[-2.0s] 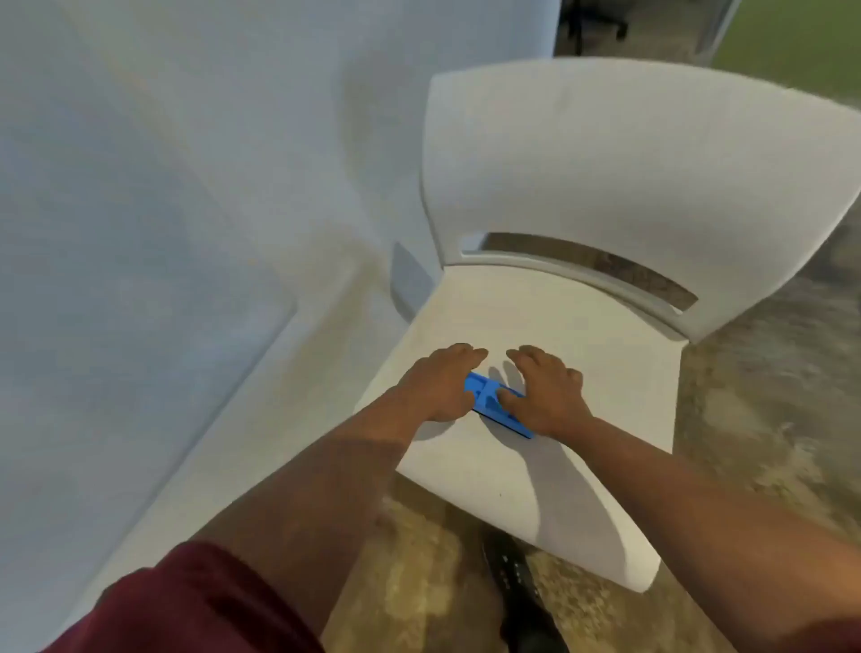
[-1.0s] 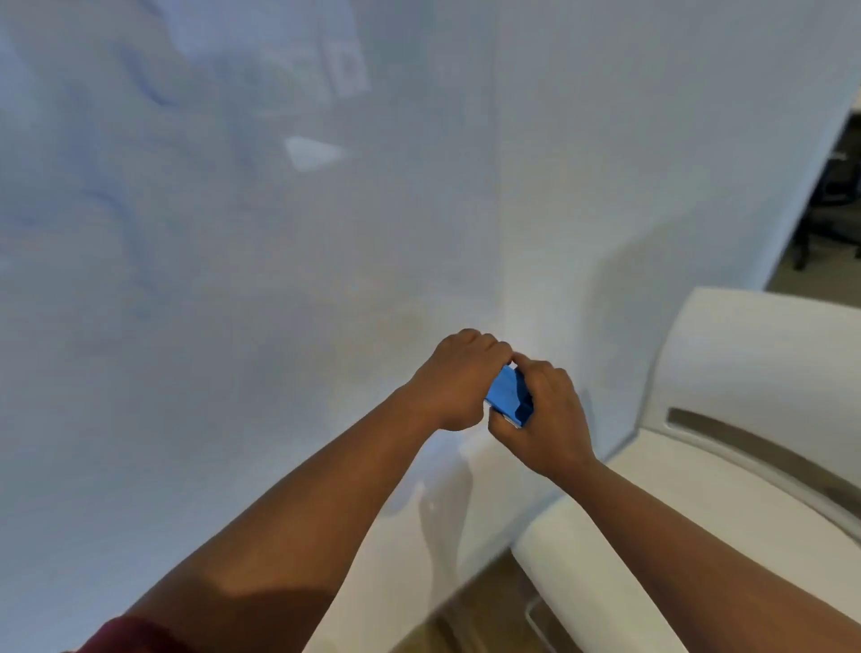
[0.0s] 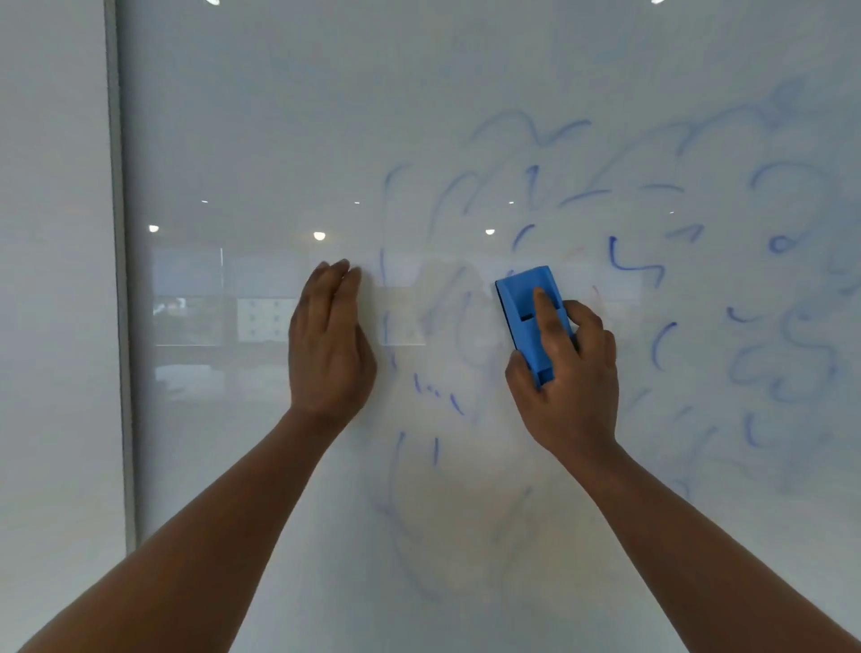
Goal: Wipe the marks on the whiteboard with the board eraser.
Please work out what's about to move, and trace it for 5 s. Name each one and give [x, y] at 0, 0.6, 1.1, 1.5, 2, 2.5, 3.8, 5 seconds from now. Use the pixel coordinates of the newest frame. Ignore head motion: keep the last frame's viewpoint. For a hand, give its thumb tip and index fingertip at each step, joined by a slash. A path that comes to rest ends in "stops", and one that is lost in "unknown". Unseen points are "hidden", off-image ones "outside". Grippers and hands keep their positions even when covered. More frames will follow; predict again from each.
blue board eraser: [535, 323] [421, 298] [407, 311] [394, 346] [434, 357] [428, 366] [368, 459] [397, 532]
left hand: [333, 321]/[343, 272] [323, 316]/[330, 275] [323, 319]/[331, 276] [320, 327]/[334, 289] [323, 341]/[340, 309] [322, 342]/[341, 314] [307, 416]/[325, 377] [308, 438]/[336, 381]
right hand: [522, 352]/[548, 289] [412, 316]/[423, 277] [403, 334]/[406, 306] [395, 359]/[397, 333] [426, 362]/[436, 334] [416, 372]/[426, 345] [364, 469]/[368, 441] [396, 544]/[402, 514]

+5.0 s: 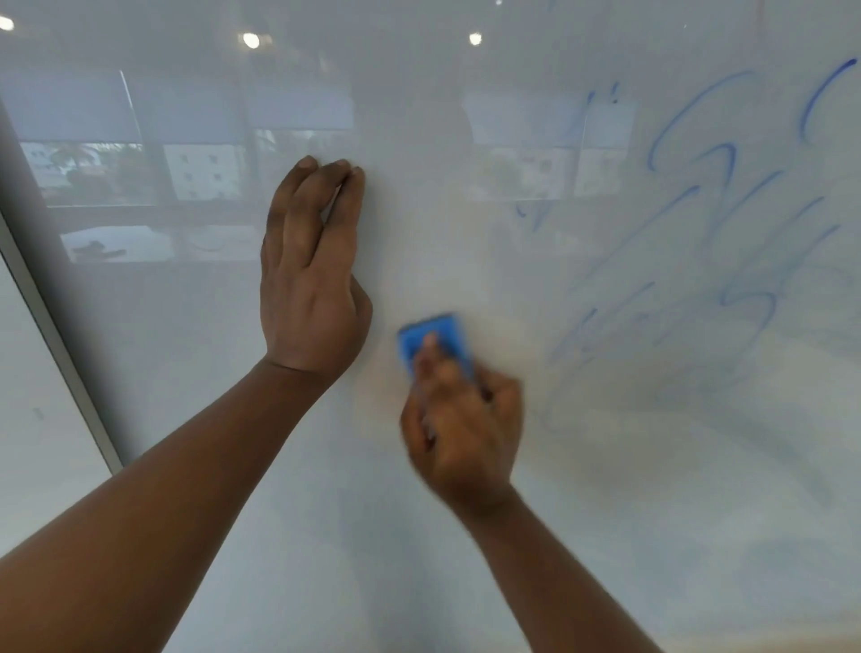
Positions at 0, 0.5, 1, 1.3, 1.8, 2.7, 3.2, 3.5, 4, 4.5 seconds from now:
blue board eraser: [439, 370] [518, 364] [702, 351] [709, 313] [604, 210] [535, 153] outside outside outside outside
left hand: [303, 259]/[335, 168] [362, 276]/[410, 197] [458, 308]/[515, 255] [462, 292]/[519, 240] [412, 202]/[461, 128] [326, 80]/[355, 16] [317, 81]/outside outside outside outside
right hand: [431, 384]/[438, 351] [529, 364]/[542, 338] [667, 352]/[695, 338] [663, 302]/[693, 275] [578, 228]/[600, 178] [545, 152]/[541, 62] outside outside outside outside

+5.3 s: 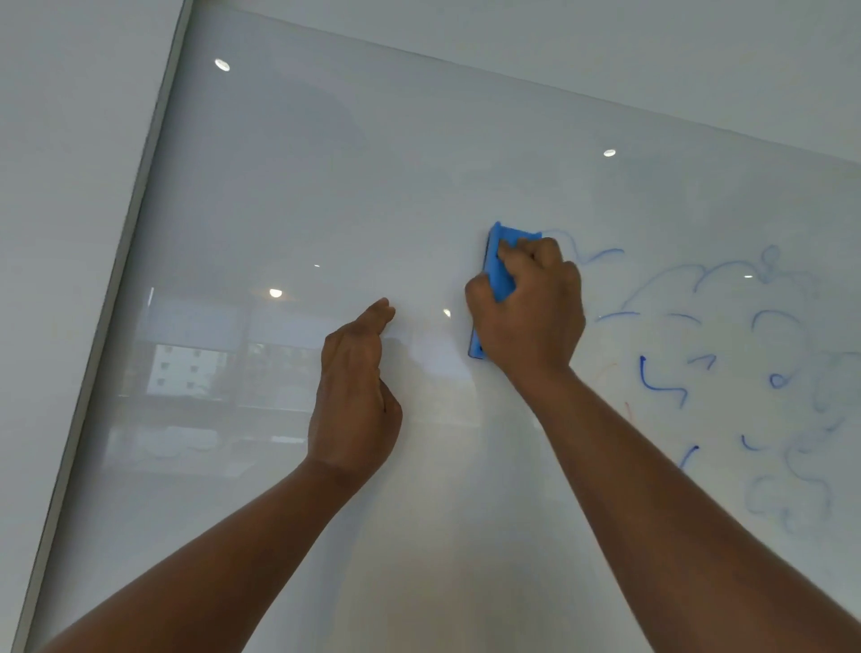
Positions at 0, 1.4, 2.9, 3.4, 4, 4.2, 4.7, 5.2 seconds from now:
blue board eraser: [504, 287] [600, 309] [538, 283] [641, 312] [604, 408] [656, 430] [604, 484] [649, 578]
left hand: [360, 377]/[378, 307] [483, 348]/[514, 278] [468, 323]/[477, 249] [483, 337]/[513, 279] [506, 395]/[539, 344] [510, 413]/[545, 361] [508, 414]/[541, 369] [524, 452]/[561, 416]
right hand: [472, 294]/[488, 267] [578, 303]/[588, 274] [533, 298]/[525, 260] [622, 318]/[630, 286] [595, 434]/[596, 404] [631, 432]/[632, 404] [593, 495]/[595, 463] [637, 568]/[641, 539]

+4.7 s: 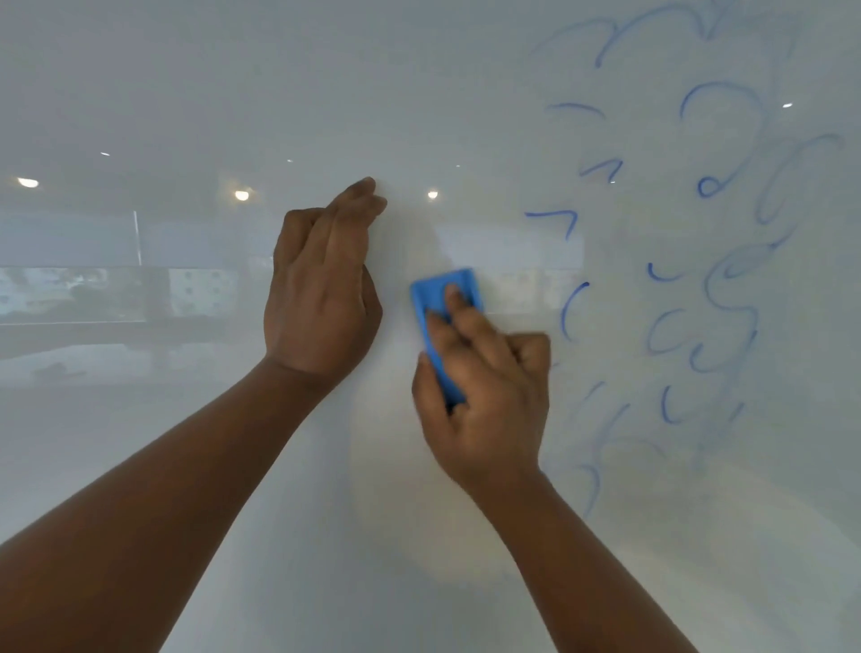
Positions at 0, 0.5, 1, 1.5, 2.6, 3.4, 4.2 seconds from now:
blue board eraser: [451, 335] [506, 430] [566, 442] [509, 516] [580, 512] [728, 510] [742, 380]
left hand: [327, 265]/[365, 202] [355, 309]/[403, 262] [414, 370]/[463, 345] [423, 380]/[471, 355] [447, 425]/[492, 408] [512, 412]/[555, 404] [497, 328]/[529, 308]
right hand: [438, 350]/[441, 313] [497, 421]/[501, 392] [542, 447]/[554, 422] [515, 528]/[523, 503] [569, 513]/[578, 491] [702, 505]/[716, 494] [711, 383]/[732, 364]

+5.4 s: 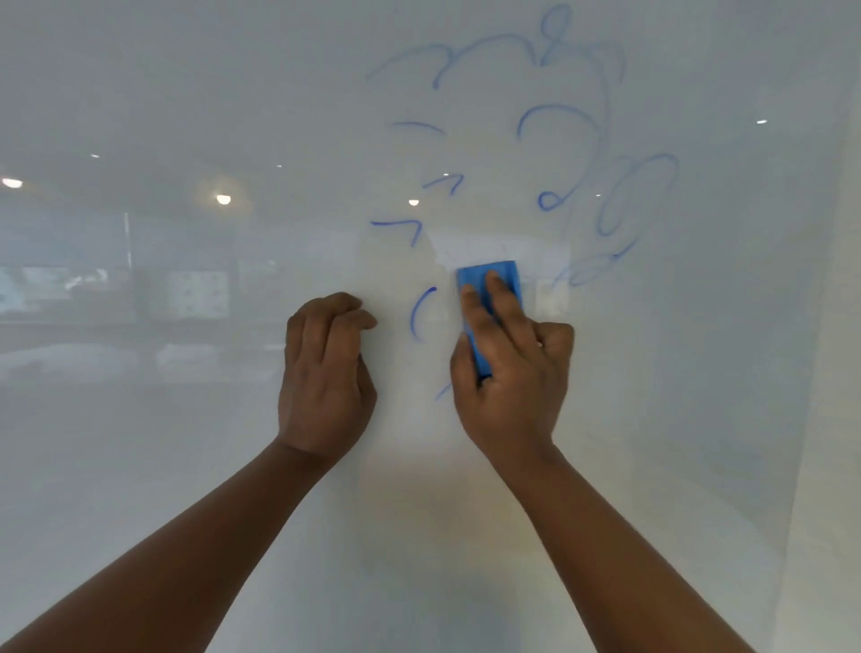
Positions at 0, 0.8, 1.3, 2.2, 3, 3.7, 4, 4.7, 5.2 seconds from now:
blue board eraser: [490, 318] [475, 330] [408, 297] [382, 216] [448, 74] [549, 55] [542, 69] [548, 106] [569, 128]
left hand: [326, 355]/[357, 320] [333, 346]/[348, 301] [344, 332]/[341, 288] [309, 219]/[307, 138] [307, 158]/[320, 93] [312, 158]/[336, 101] [347, 150]/[380, 84] [381, 145]/[409, 85] [383, 151]/[414, 85]
right hand: [473, 335]/[472, 291] [462, 338]/[459, 307] [390, 320]/[394, 276] [371, 241]/[355, 197] [430, 92]/[430, 39] [511, 53]/[529, 16] [529, 50]/[547, 15] [562, 70]/[580, 36] [561, 111]/[577, 77]

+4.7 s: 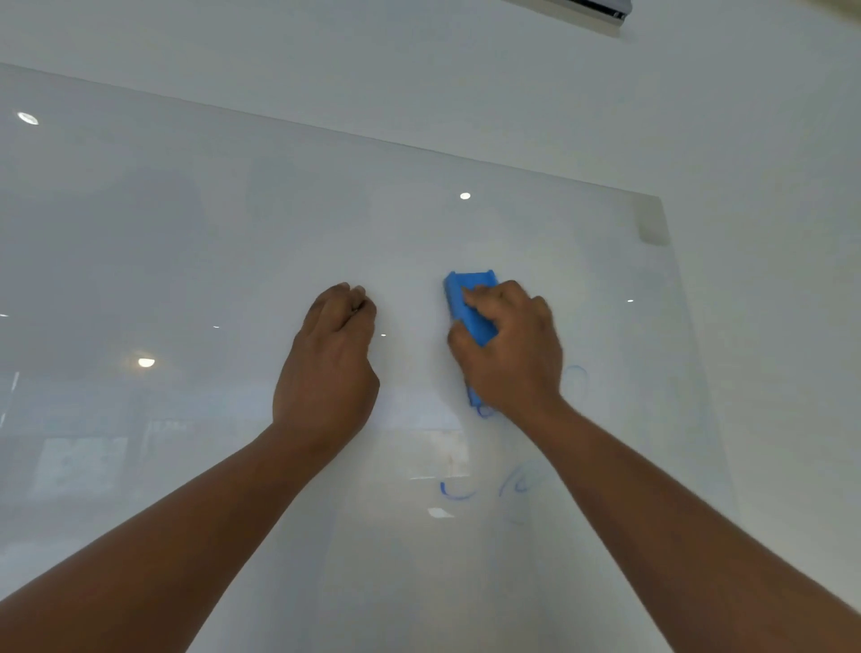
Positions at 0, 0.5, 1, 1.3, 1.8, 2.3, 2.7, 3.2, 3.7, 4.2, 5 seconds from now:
blue board eraser: [475, 330] [495, 348] [559, 335] [498, 349] [512, 331] [513, 374] [550, 369] [586, 386] [601, 399] [507, 444] [441, 447]
left hand: [327, 362]/[356, 313] [329, 366]/[360, 313] [332, 369]/[361, 320] [334, 372]/[363, 324] [336, 376]/[365, 328] [356, 400]/[392, 365] [358, 402]/[393, 370] [356, 406]/[390, 367] [357, 406]/[390, 369] [333, 433]/[373, 381] [315, 453]/[357, 394]
right hand: [483, 307]/[494, 283] [487, 337]/[496, 311] [534, 324]/[545, 305] [485, 346]/[488, 316] [478, 335]/[487, 315] [496, 377]/[500, 347] [537, 361]/[545, 335] [553, 388]/[565, 363] [584, 389]/[598, 369] [472, 461]/[484, 425] [422, 474]/[431, 435]

